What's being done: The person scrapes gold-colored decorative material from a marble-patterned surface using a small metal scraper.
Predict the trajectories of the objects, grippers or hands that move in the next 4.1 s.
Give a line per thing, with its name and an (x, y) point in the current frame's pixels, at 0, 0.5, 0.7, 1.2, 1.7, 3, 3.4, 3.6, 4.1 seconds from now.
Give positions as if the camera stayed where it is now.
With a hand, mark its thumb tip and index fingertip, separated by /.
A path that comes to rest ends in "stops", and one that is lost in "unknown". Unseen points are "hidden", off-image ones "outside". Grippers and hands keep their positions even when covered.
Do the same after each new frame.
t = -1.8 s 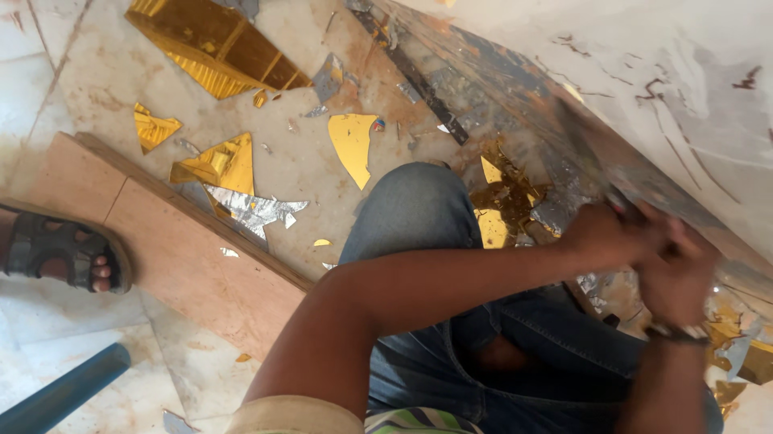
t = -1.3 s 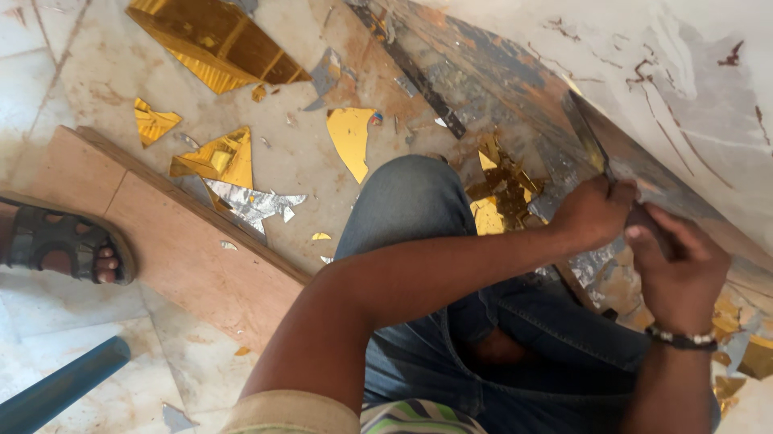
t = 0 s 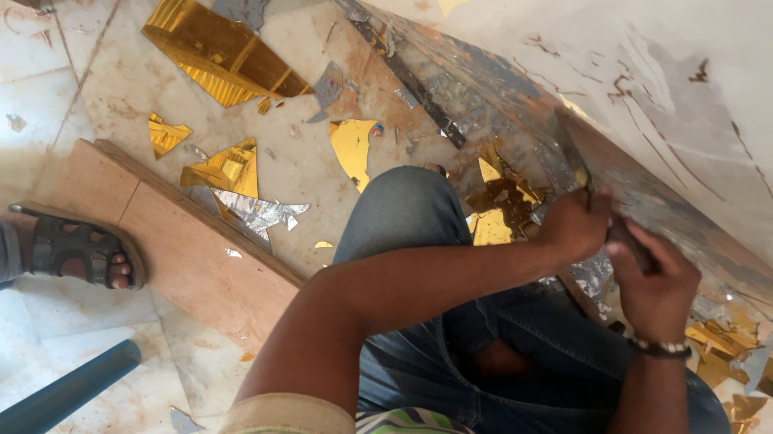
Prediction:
metal scraper with dark handle: (598, 197) (601, 197) (584, 173) (606, 190) (592, 201) (594, 191) (568, 163) (599, 216) (589, 190)
left hand: (604, 186)/(605, 207) (611, 191)/(617, 210) (589, 168)/(584, 190) (619, 180)/(623, 203) (601, 190)/(609, 211) (604, 181)/(607, 206) (567, 150)/(573, 174) (606, 202)/(607, 228) (595, 177)/(599, 202)
right hand: (610, 245)/(628, 222) (613, 248)/(628, 224) (600, 212)/(611, 195) (619, 238)/(637, 215) (609, 246)/(628, 224) (607, 237)/(625, 215) (582, 211)/(593, 183) (609, 259)/(628, 234) (602, 233)/(618, 212)

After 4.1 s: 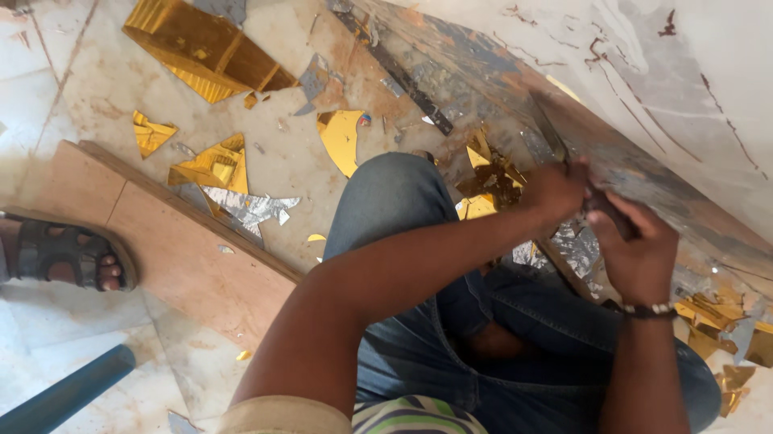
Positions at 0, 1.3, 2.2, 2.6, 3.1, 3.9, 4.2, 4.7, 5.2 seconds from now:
metal scraper with dark handle: (579, 175) (575, 185) (550, 145) (582, 187) (584, 193) (597, 211) (579, 254) (588, 266) (577, 268)
left hand: (584, 162)/(590, 187) (582, 170)/(582, 199) (554, 138)/(554, 168) (593, 180)/(588, 206) (607, 190)/(593, 216) (606, 203)/(581, 220) (553, 174)/(548, 172) (529, 159)/(528, 155) (554, 115)/(561, 123)
right hand: (592, 217)/(607, 195) (590, 223)/(604, 205) (573, 182)/(580, 162) (599, 224)/(611, 203) (598, 229)/(614, 213) (610, 258)/(623, 238) (596, 288)/(604, 274) (604, 298)/(611, 283) (594, 299)/(600, 285)

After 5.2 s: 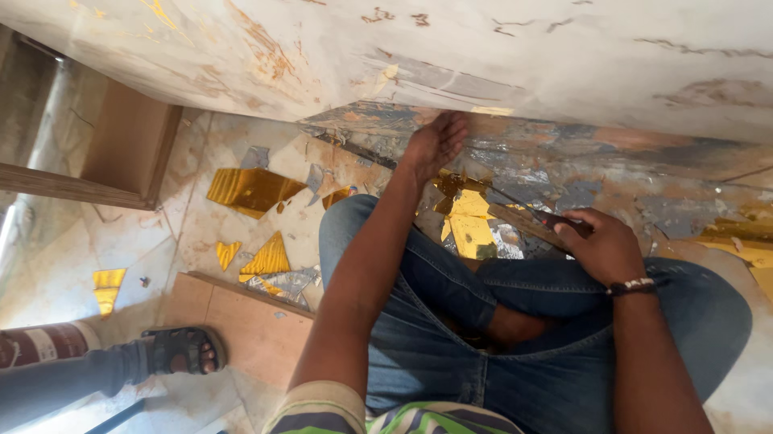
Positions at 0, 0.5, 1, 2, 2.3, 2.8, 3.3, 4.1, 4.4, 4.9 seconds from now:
metal scraper with dark handle: (531, 210) (514, 201) (516, 201) (544, 181) (536, 162) (533, 151) (539, 143) (543, 147) (539, 142) (547, 148)
left hand: (446, 114)/(460, 116) (447, 117)/(456, 117) (442, 129)/(447, 126) (500, 189)/(481, 175) (540, 171)/(537, 195) (549, 151)/(573, 162) (547, 133)/(585, 150) (555, 142)/(583, 159) (549, 137)/(575, 148) (567, 144)/(592, 158)
right hand: (558, 228)/(567, 216) (545, 218)/(554, 208) (547, 217)/(554, 208) (572, 198)/(579, 188) (557, 180)/(565, 170) (526, 149)/(540, 153) (539, 133)/(553, 137) (541, 141)/(561, 136) (535, 132)/(545, 136) (550, 135)/(563, 143)

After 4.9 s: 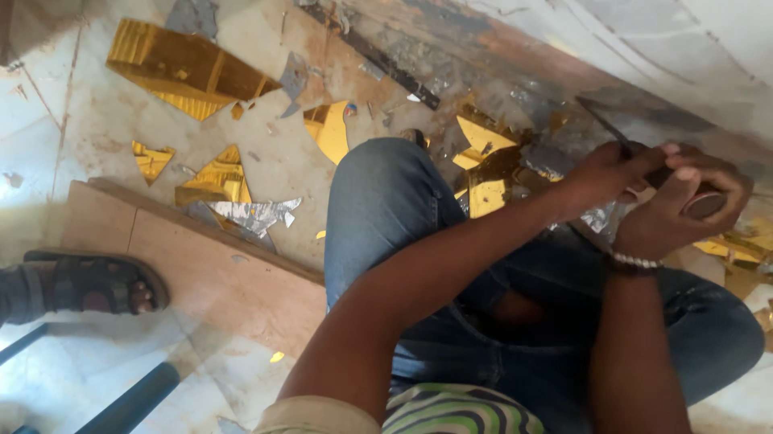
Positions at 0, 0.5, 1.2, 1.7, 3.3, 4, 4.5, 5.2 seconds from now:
metal scraper with dark handle: (638, 153) (642, 152) (621, 136) (617, 134) hidden (627, 135) (628, 139) (657, 145)
left hand: (656, 153)/(656, 169) (659, 142)/(657, 157) (648, 139)/(644, 140) (652, 132)/(667, 153) (610, 142)/(627, 151) (642, 117)/(661, 146) (649, 116)/(666, 150) (682, 125)/(695, 165)
right hand: (685, 155)/(692, 169) (696, 152)/(707, 162) (675, 127)/(674, 138) (666, 133)/(683, 139) (435, 124)/(448, 125) (665, 145)/(656, 158) (666, 155)/(660, 161) (713, 190)/(688, 162)

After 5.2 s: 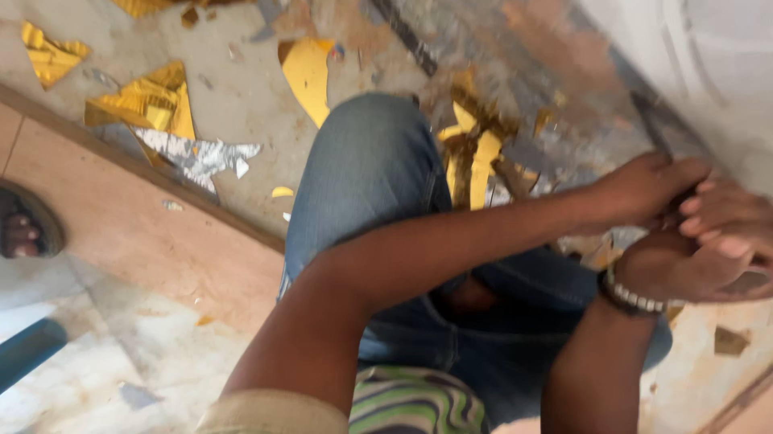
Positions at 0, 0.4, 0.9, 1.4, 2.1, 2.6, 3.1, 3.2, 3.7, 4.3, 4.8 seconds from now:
metal scraper with dark handle: (682, 175) (661, 167) (687, 177) (634, 179) (588, 221) (645, 188) (643, 152) (638, 157) (628, 153) (631, 144) (620, 154)
left hand: (706, 158)/(700, 199) (687, 153)/(682, 179) (708, 164)/(702, 204) (623, 161)/(632, 185) (568, 251)/(585, 223) (606, 200)/(633, 172) (627, 155)/(618, 131) (626, 163)/(622, 135) (610, 161)/(606, 134) (632, 161)/(628, 129) (634, 170)/(636, 142)
right hand: (742, 236)/(719, 202) (708, 190)/(697, 170) (736, 239)/(713, 221) (662, 202)/(689, 205) (591, 204)/(576, 204) (647, 201)/(636, 167) (671, 168)/(657, 141) (675, 171)/(651, 155) (687, 170)/(652, 155) (674, 156)/(649, 139) (648, 169)/(644, 144)

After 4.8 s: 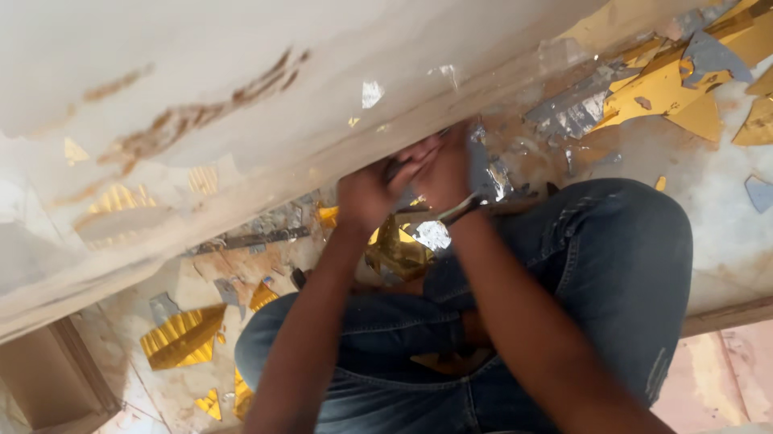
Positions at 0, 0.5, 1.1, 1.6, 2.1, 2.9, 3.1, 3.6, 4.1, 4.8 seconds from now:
metal scraper with dark handle: (413, 157) (420, 154) (396, 169) (423, 155) (415, 171) (462, 152) (463, 168) (361, 185) (363, 173) (396, 153)
left hand: (417, 165)/(401, 150) (426, 167)/(408, 155) (394, 192)/(383, 183) (428, 166)/(420, 151) (400, 211)/(393, 214) (445, 205)/(434, 178) (444, 204)/(440, 183) (357, 209)/(360, 212) (354, 186)/(355, 189) (396, 166)/(400, 146)
right hand: (465, 116)/(428, 123) (484, 114)/(434, 134) (418, 149)/(395, 170) (450, 128)/(425, 132) (400, 158)/(395, 165) (440, 162)/(428, 159) (454, 166)/(437, 167) (384, 166)/(357, 190) (393, 146)/(361, 167) (426, 126)/(393, 145)

